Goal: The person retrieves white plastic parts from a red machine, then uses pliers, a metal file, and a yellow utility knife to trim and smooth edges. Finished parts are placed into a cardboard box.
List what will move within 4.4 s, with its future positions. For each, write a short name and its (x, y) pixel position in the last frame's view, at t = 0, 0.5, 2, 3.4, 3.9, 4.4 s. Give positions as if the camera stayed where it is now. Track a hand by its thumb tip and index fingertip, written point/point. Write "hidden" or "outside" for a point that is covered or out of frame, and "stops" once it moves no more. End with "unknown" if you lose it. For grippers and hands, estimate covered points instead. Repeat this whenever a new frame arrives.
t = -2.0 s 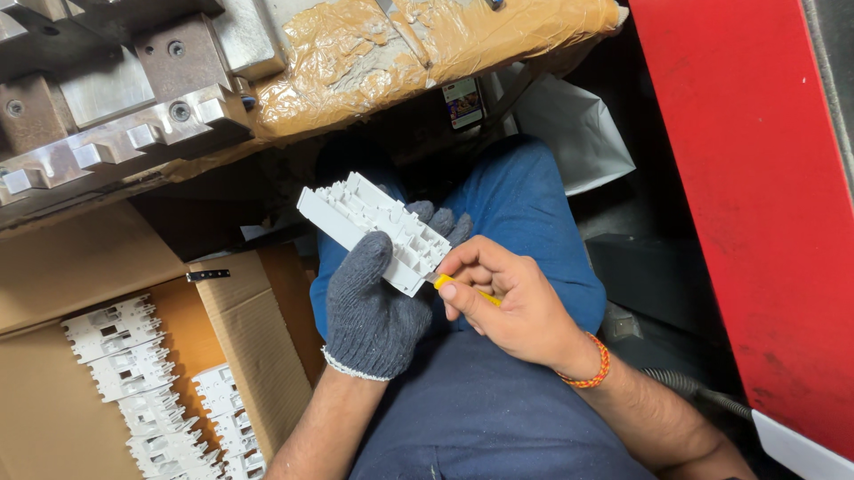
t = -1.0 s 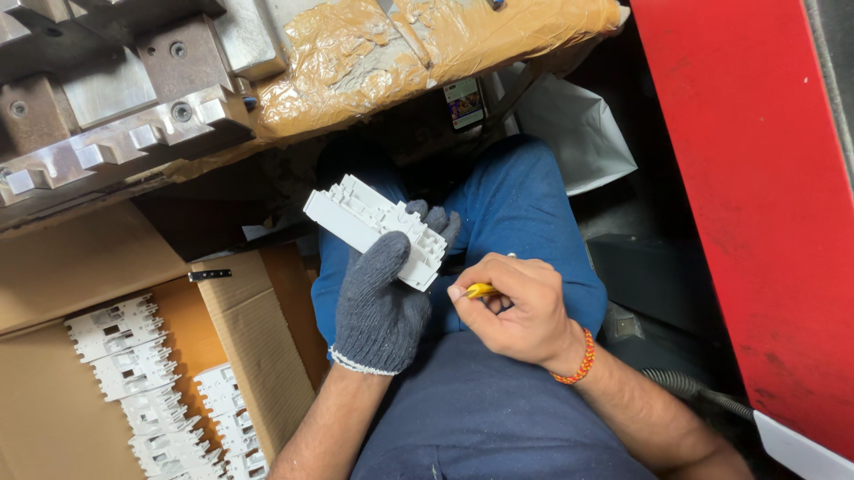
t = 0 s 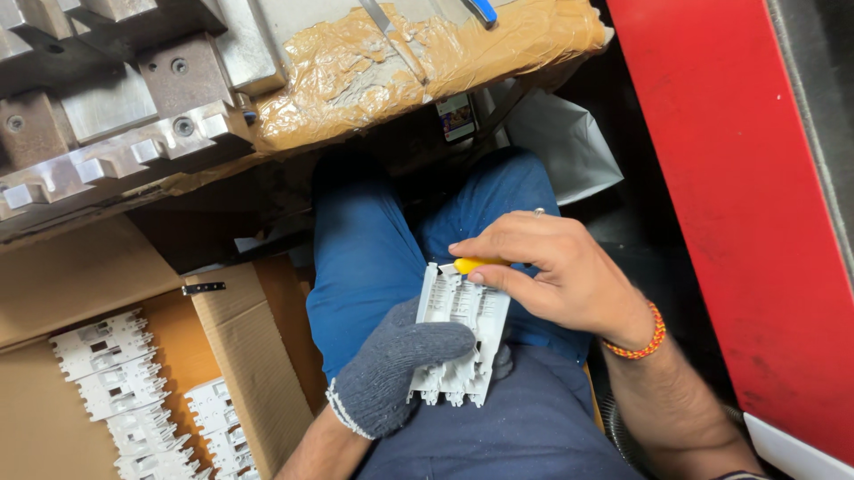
white plastic breaker housing: (460, 333) (463, 336) (453, 329) (402, 320) (415, 336) (426, 339)
yellow utility knife: (478, 267) (465, 280) (528, 243) (460, 287) (437, 313) (447, 318)
left hand: (454, 328)/(467, 313) (461, 332)/(470, 319) (448, 324)/(477, 307) (395, 291)/(413, 272) (431, 320)/(432, 297) (430, 300)/(444, 299)
right hand: (475, 275)/(460, 253) (477, 289)/(459, 271) (497, 250)/(497, 233) (473, 293)/(455, 273) (457, 316)/(437, 304) (461, 322)/(449, 313)

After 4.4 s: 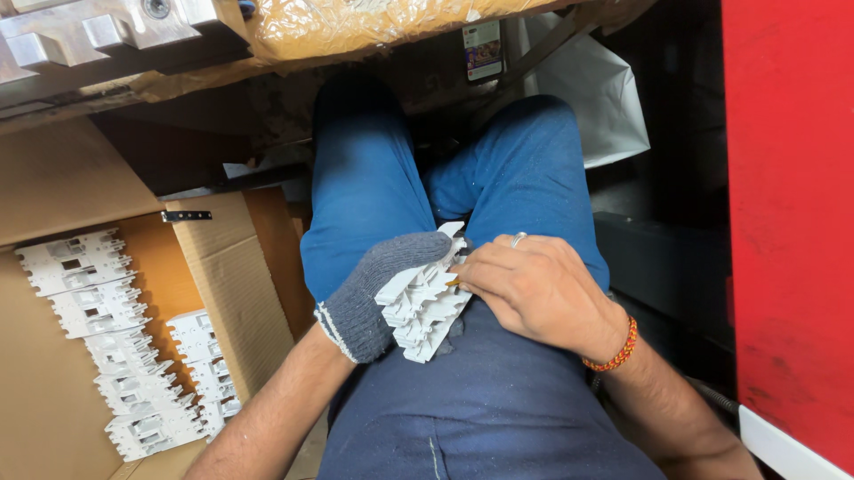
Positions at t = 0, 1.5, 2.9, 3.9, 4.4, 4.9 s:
white plastic breaker housing: (427, 296) (371, 244) (379, 214) (392, 193) (396, 191) (36, 62)
yellow utility knife: (456, 281) (432, 263) (485, 218) outside outside outside
left hand: (435, 257)/(450, 257) (409, 275)/(406, 247) (329, 189)/(365, 140) (350, 147)/(376, 131) (360, 141)/(387, 127) outside
right hand: (472, 287)/(460, 277) (451, 287)/(452, 262) (488, 237)/(485, 214) (494, 14)/outside (477, 61)/(484, 33) (423, 168)/(423, 168)

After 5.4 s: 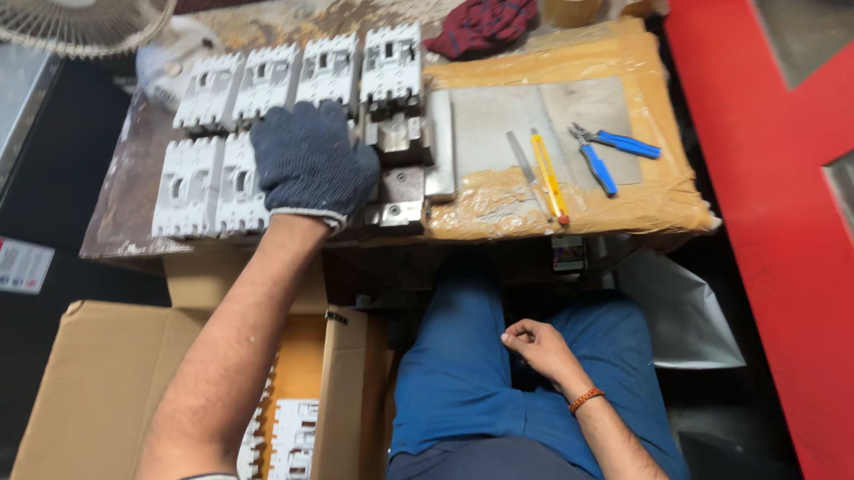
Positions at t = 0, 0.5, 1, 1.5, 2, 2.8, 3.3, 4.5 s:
white plastic breaker housing: (334, 203) (315, 174) stops
white plastic breaker housing: (392, 67) (392, 67) (392, 67) (401, 55) (416, 34) (301, 367) (314, 377) (308, 370)
left hand: (361, 143)/(330, 127) (376, 136)/(295, 57) (407, 124)/(352, 57) (417, 47)/(405, 39) (412, 45)/outside (275, 334)/(249, 348) (298, 338)/(285, 359) (381, 170)/(359, 128)

